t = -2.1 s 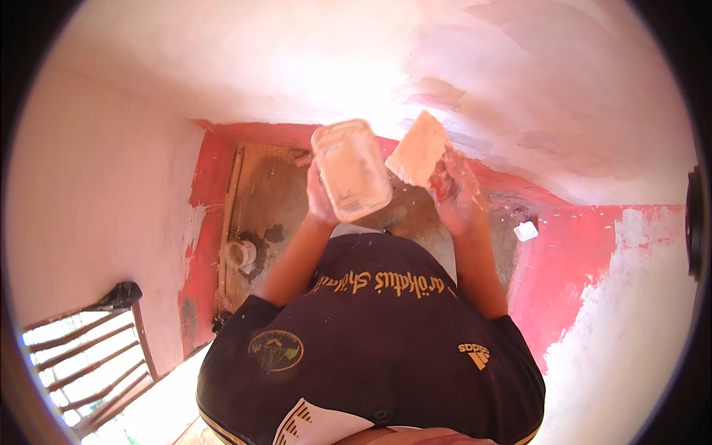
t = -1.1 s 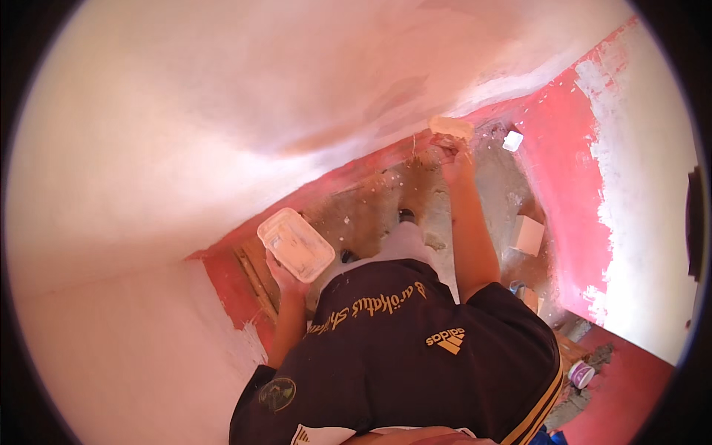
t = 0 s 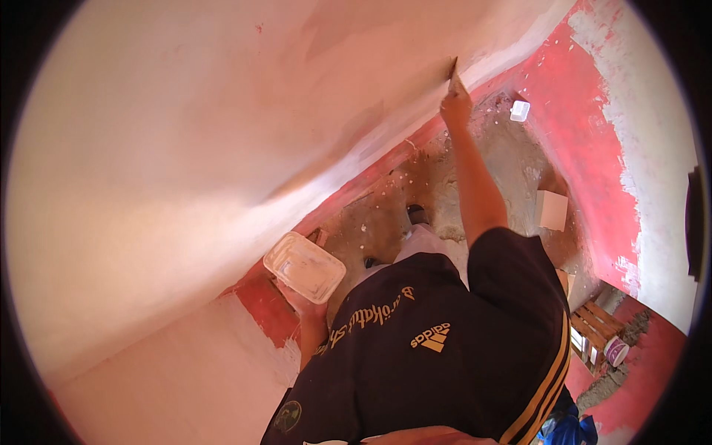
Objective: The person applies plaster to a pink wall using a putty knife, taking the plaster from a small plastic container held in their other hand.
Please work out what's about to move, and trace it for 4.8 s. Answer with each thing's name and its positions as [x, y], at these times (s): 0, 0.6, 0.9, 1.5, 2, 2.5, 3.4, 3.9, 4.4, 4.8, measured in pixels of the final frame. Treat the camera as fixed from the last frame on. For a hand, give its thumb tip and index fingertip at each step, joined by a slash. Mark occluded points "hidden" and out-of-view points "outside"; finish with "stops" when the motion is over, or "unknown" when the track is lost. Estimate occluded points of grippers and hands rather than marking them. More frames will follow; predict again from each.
rectangular plastic plaster container: [304, 267] [302, 289] [299, 289] [289, 296] [289, 306] [285, 312] [275, 317] [273, 318] [273, 322] [276, 326]
wide putty knife with dark red grip: [456, 78] [451, 74] [334, 169] [325, 171] [313, 183] [324, 160] [375, 177] [321, 203] [302, 202] [361, 136]
left hand: [280, 273]/[289, 253] [278, 293]/[291, 274] [276, 293]/[285, 276] [266, 301]/[275, 283] [266, 309]/[277, 294] [263, 317]/[275, 300] [255, 323]/[265, 306] [253, 325]/[263, 307] [253, 330]/[262, 310] [255, 334]/[265, 315]
right hand: [443, 94]/[442, 92] [441, 91]/[437, 93] [335, 183]/[333, 173] [338, 188]/[340, 172] [322, 197]/[326, 179] [317, 176]/[323, 159] [362, 177]/[365, 162] [322, 212]/[322, 197] [310, 212]/[311, 199] [348, 158]/[355, 146]

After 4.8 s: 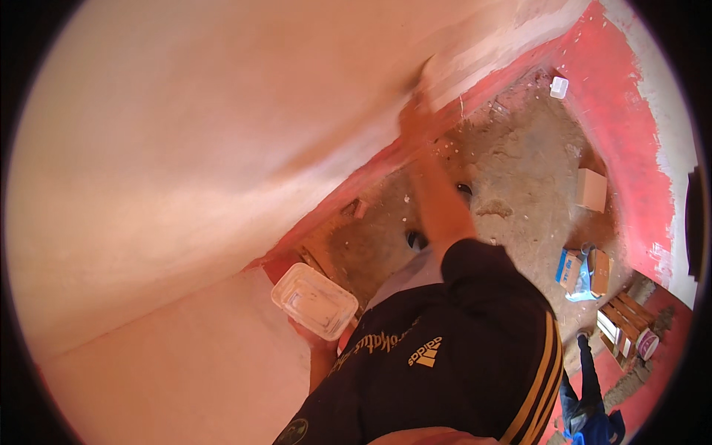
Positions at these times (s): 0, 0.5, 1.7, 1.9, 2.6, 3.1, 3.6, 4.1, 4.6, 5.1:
rectangular plastic plaster container: [315, 300] [311, 306] [366, 230] [392, 198] [372, 198] [330, 240] [321, 241] [311, 251] [308, 252] [310, 245]
wide putty knife with dark red grip: [426, 76] [445, 71] [473, 99] [510, 24] [498, 32] [449, 46] [456, 65] [455, 84] [451, 91] [453, 115]
left hand: [287, 310]/[301, 286] [291, 305]/[299, 291] [335, 232]/[345, 207] [371, 191]/[372, 177] [340, 195]/[355, 174] [299, 240]/[317, 222] [291, 243]/[307, 224] [278, 252]/[295, 232] [280, 251]/[292, 232] [288, 240]/[300, 224]
right hand: [412, 98]/[418, 88] [430, 89]/[436, 78] [461, 118]/[465, 110] [504, 42]/[498, 40] [489, 53]/[486, 48] [438, 80]/[434, 75] [453, 93]/[448, 91] [434, 103]/[443, 91] [442, 104]/[447, 93] [445, 125]/[450, 116]

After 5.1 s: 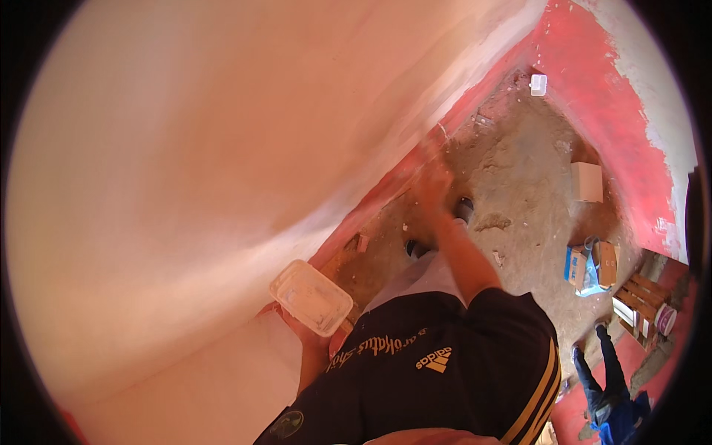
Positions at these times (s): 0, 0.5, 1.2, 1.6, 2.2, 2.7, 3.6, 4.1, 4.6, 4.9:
rectangular plastic plaster container: [311, 298] [315, 295] [313, 291] [316, 291] [315, 289] [353, 245] [414, 162] [421, 170] [440, 171] [440, 170]
wide putty knife with dark red grip: [431, 150] [414, 81] [369, 166] [359, 158] [450, 118] [453, 139] [434, 140] [436, 143] [458, 125] [463, 129]
left hand: [290, 297]/[300, 281] [289, 296]/[301, 279] [286, 290]/[298, 272] [288, 294]/[300, 276] [288, 292]/[298, 271] [315, 248]/[335, 222] [380, 187]/[398, 134] [387, 209]/[397, 142] [396, 205]/[413, 144] [386, 198]/[411, 145]
right hand: [424, 162]/[428, 152] [414, 106]/[415, 101] [371, 193]/[373, 178] [352, 169]/[360, 151] [452, 135]/[456, 127] [481, 143]/[476, 133] [452, 132]/[432, 119] [450, 129]/[432, 121] [461, 100]/[442, 94] [468, 98]/[449, 95]

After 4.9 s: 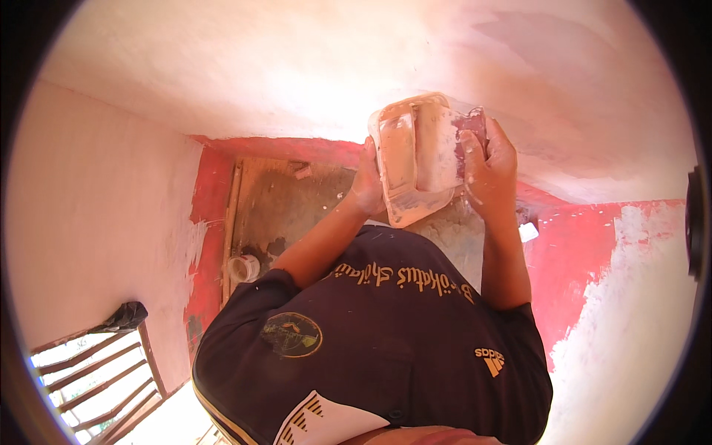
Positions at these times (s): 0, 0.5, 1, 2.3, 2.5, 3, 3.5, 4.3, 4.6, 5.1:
rectangular plastic plaster container: [409, 158] [324, 173] [253, 207] [304, 174] [329, 169] [349, 167] [361, 164] [351, 158] [340, 154] [341, 137]
wide putty knife with dark red grip: [447, 146] [342, 154] [251, 208] [306, 177] [343, 162] [363, 166] [387, 167] [390, 160] [407, 153] [382, 158]
left hand: [365, 133]/[412, 130] [276, 159]/[325, 143] [217, 195]/[258, 176] [250, 164]/[309, 135] [266, 162]/[323, 126] [286, 171]/[344, 126] [323, 155]/[336, 123] [325, 148]/[330, 127] [305, 159]/[314, 125] [298, 139]/[300, 94]
right hand: [468, 135]/[462, 125] [353, 133]/[347, 128] [249, 196]/[253, 183] [306, 170]/[311, 148] [352, 148]/[346, 131] [362, 160]/[359, 141] [395, 152]/[386, 139] [407, 148]/[401, 143] [418, 137]/[412, 115] [386, 142]/[375, 121]

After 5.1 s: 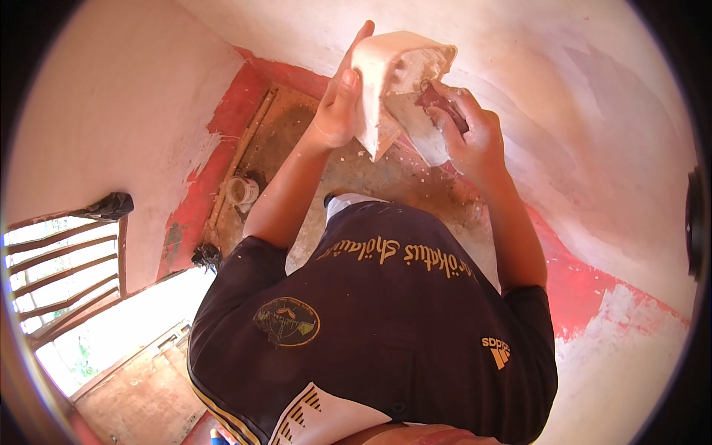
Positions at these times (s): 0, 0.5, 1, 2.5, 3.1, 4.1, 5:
rectangular plastic plaster container: [395, 87] [400, 84] [407, 88] [273, 136] [337, 156] [410, 174] [380, 156]
wide putty knife with dark red grip: [427, 123] [424, 138] [428, 146] [355, 172] [410, 206] [488, 204] [506, 208]
left hand: [353, 70]/[368, 33] [360, 57]/[373, 29] [377, 59]/[381, 39] [244, 124]/[270, 119] [311, 135]/[337, 135] [412, 151]/[417, 161] [383, 140]/[383, 144]
right hand: [436, 110]/[433, 85] [425, 120]/[420, 98] [433, 119]/[429, 101] [356, 182]/[356, 177] [411, 217]/[410, 212] [483, 209]/[485, 205] [498, 197]/[503, 198]

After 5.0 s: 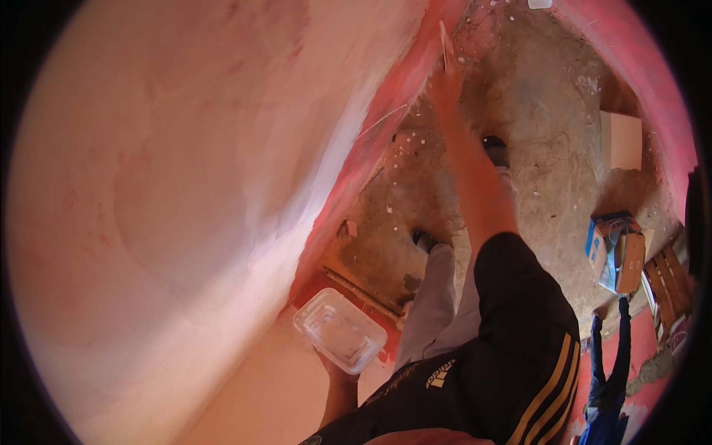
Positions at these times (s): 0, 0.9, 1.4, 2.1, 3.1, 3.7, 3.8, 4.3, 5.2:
wide putty knife with dark red grip: [446, 47] [356, 168] [350, 181] [404, 94] [394, 133] [436, 98] [474, 28] [404, 124] outside
right hand: [426, 66]/[429, 52] [362, 172]/[357, 163] [363, 181]/[361, 180] [400, 120]/[396, 116] [401, 148]/[397, 137] [436, 99]/[432, 81] [455, 50]/[456, 32] [408, 130]/[405, 114] [434, 34]/[431, 26]

